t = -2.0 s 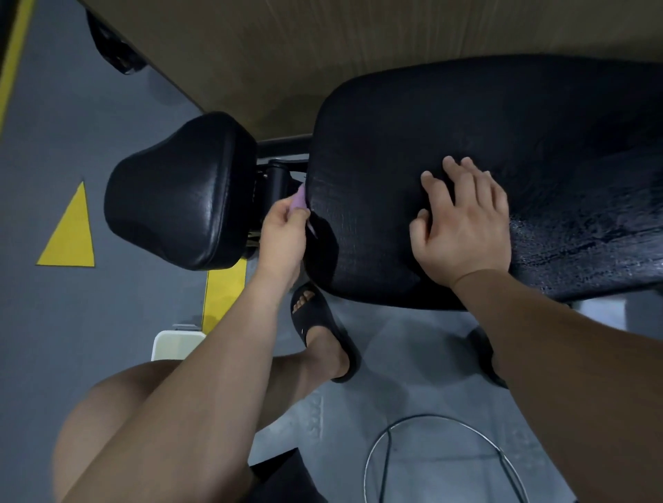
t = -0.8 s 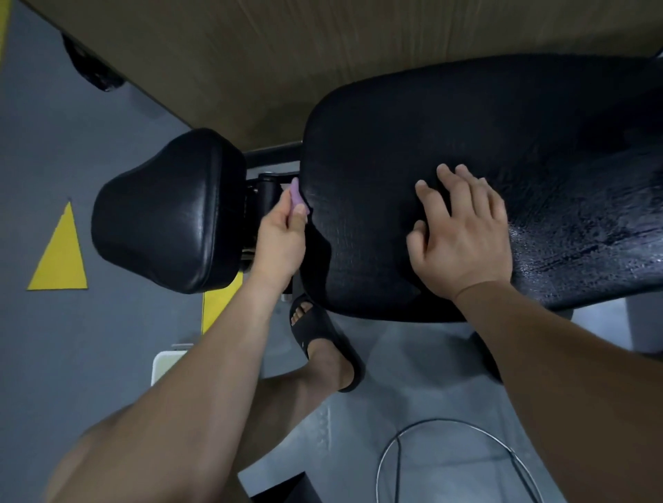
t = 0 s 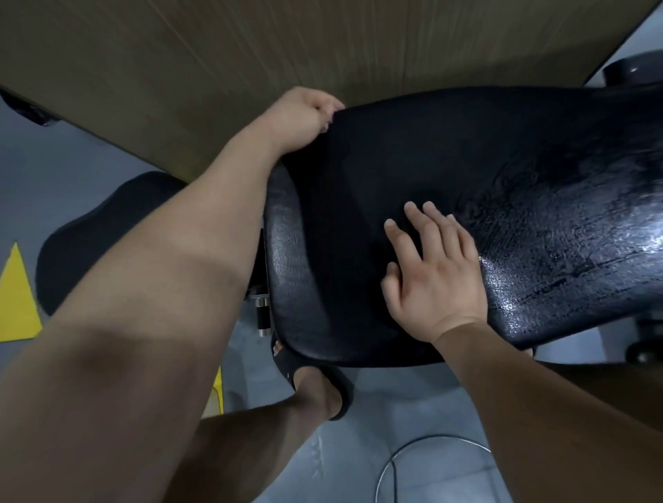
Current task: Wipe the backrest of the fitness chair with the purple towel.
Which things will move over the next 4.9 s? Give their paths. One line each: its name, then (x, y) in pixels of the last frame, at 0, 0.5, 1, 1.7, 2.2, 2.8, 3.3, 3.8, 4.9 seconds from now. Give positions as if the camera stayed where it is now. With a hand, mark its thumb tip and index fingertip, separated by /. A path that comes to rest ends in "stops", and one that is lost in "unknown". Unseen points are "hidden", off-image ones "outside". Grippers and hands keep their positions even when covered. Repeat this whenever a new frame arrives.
purple towel: (329, 120) (296, 121) (380, 93) (404, 102) (426, 101) (279, 141) (262, 264) (291, 357) (342, 359)
left hand: (324, 114)/(342, 111) (293, 119)/(306, 129) (378, 94)/(370, 120) (401, 99)/(408, 107) (419, 88)/(422, 106) (270, 143)/(288, 137) (264, 278)/(261, 250) (294, 360)/(307, 357) (346, 373)/(346, 360)

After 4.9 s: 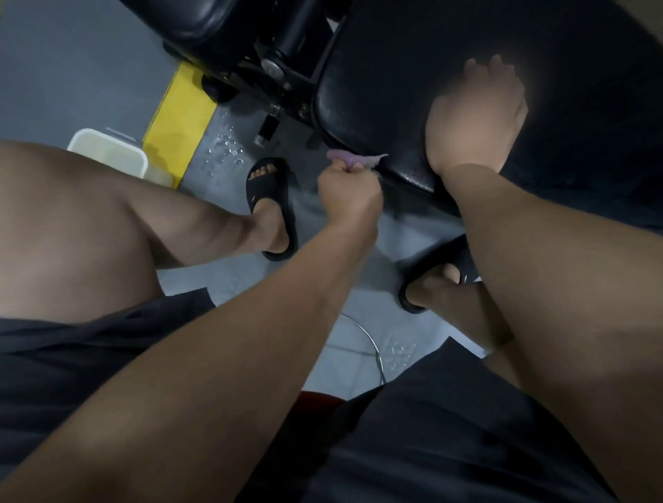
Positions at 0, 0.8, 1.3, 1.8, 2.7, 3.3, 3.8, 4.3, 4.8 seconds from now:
purple towel: (352, 159) (353, 122) (442, 152) (463, 149) (468, 132) (485, 61) (469, 48) outside outside
left hand: (351, 169)/(352, 167) (345, 144)/(341, 100) (403, 185)/(436, 145) (415, 177)/(468, 138) (405, 91)/(424, 68) (430, 35)/outside (429, 41)/outside stops
right hand: (458, 97)/(476, 66) (458, 101)/(477, 71) (505, 160)/(514, 133) (500, 175)/(508, 139) (477, 144)/(486, 134) (499, 103)/(496, 58) (465, 79)/(463, 45) outside outside

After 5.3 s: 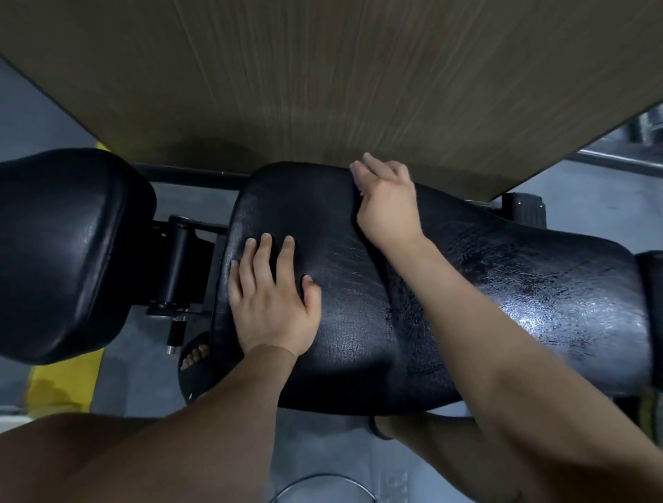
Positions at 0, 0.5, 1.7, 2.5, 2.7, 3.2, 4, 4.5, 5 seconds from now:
purple towel: (357, 174) (400, 193) (432, 227) (413, 269) (375, 310) (371, 353) (356, 331) (356, 371) (404, 398)
left hand: (302, 277)/(282, 239) (303, 277)/(282, 239) (302, 278)/(283, 240) (303, 278)/(284, 241) (304, 278)/(284, 241) (303, 279)/(283, 241) (302, 279)/(282, 241) (304, 281)/(285, 242) (330, 325)/(312, 282)
right hand: (375, 194)/(358, 167) (401, 224)/(388, 189) (438, 244)/(422, 223) (426, 283)/(401, 265) (386, 333)/(359, 306) (381, 374)/(356, 349) (368, 351)/(341, 327) (365, 384)/(339, 365) (403, 416)/(387, 395)

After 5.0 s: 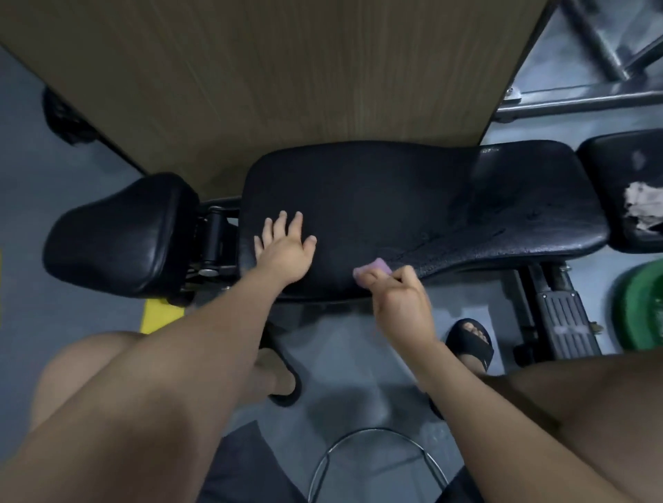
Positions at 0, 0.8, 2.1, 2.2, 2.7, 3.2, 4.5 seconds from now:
purple towel: (372, 272) (397, 270) (376, 258) (375, 261) (375, 253) (358, 243) (430, 241)
left hand: (311, 234)/(297, 213) (356, 281)/(326, 225) (354, 279)/(334, 218) (355, 279)/(333, 218) (355, 281)/(336, 217) (328, 289)/(324, 226) (362, 217)/(355, 206)
right hand: (376, 288)/(357, 269) (404, 302)/(383, 276) (385, 270)/(367, 258) (385, 272)/(365, 264) (386, 268)/(366, 260) (373, 256)/(352, 252) (443, 256)/(420, 237)

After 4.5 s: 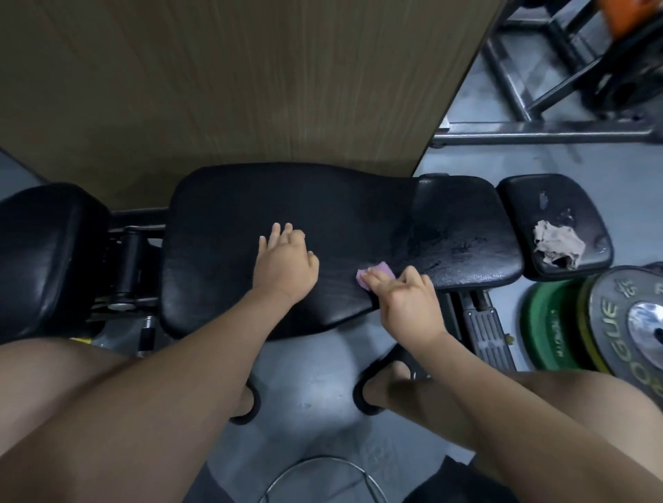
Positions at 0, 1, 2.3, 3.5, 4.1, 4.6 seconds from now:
purple towel: (374, 275) (349, 225) (342, 194) (354, 193) (353, 201) (325, 168)
left hand: (306, 249)/(298, 236) (318, 237)/(306, 219) stops
right hand: (387, 289)/(365, 271) (358, 236)/(339, 226) (358, 200)/(349, 196) (367, 203)/(358, 196) (361, 204)/(359, 188) (332, 182)/(328, 166)

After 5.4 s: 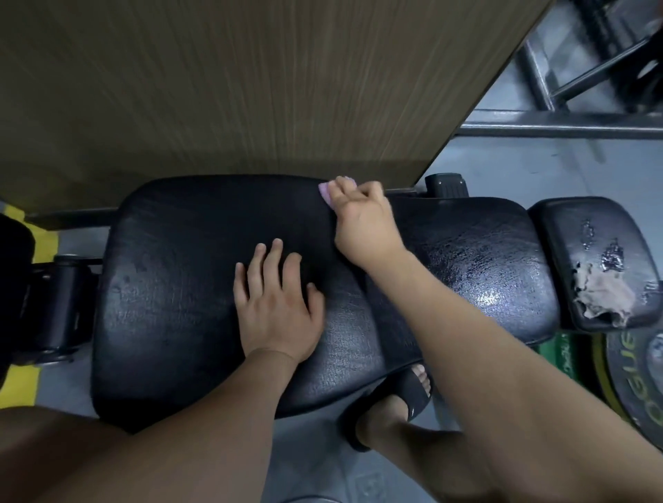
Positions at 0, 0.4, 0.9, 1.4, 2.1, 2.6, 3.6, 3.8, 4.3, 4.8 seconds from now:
purple towel: (331, 191) (350, 211) (357, 240) (394, 238) (374, 269) (399, 253) (408, 285) (417, 288) (447, 321) (477, 323)
left hand: (307, 286)/(292, 258) (308, 286)/(292, 258) (307, 287)/(293, 260) (307, 286)/(293, 259) (306, 286)/(291, 259) (306, 286)/(292, 258) (308, 286)/(296, 260) (307, 286)/(296, 261) (309, 285)/(296, 257) (377, 359)/(377, 306)
right hand: (346, 217)/(334, 195) (366, 246)/(345, 218) (379, 267)/(351, 242) (408, 264)/(386, 239) (388, 296)/(367, 264) (406, 278)/(393, 252) (411, 319)/(397, 280) (431, 314)/(408, 286) (457, 345)/(441, 326) (472, 352)/(471, 323)

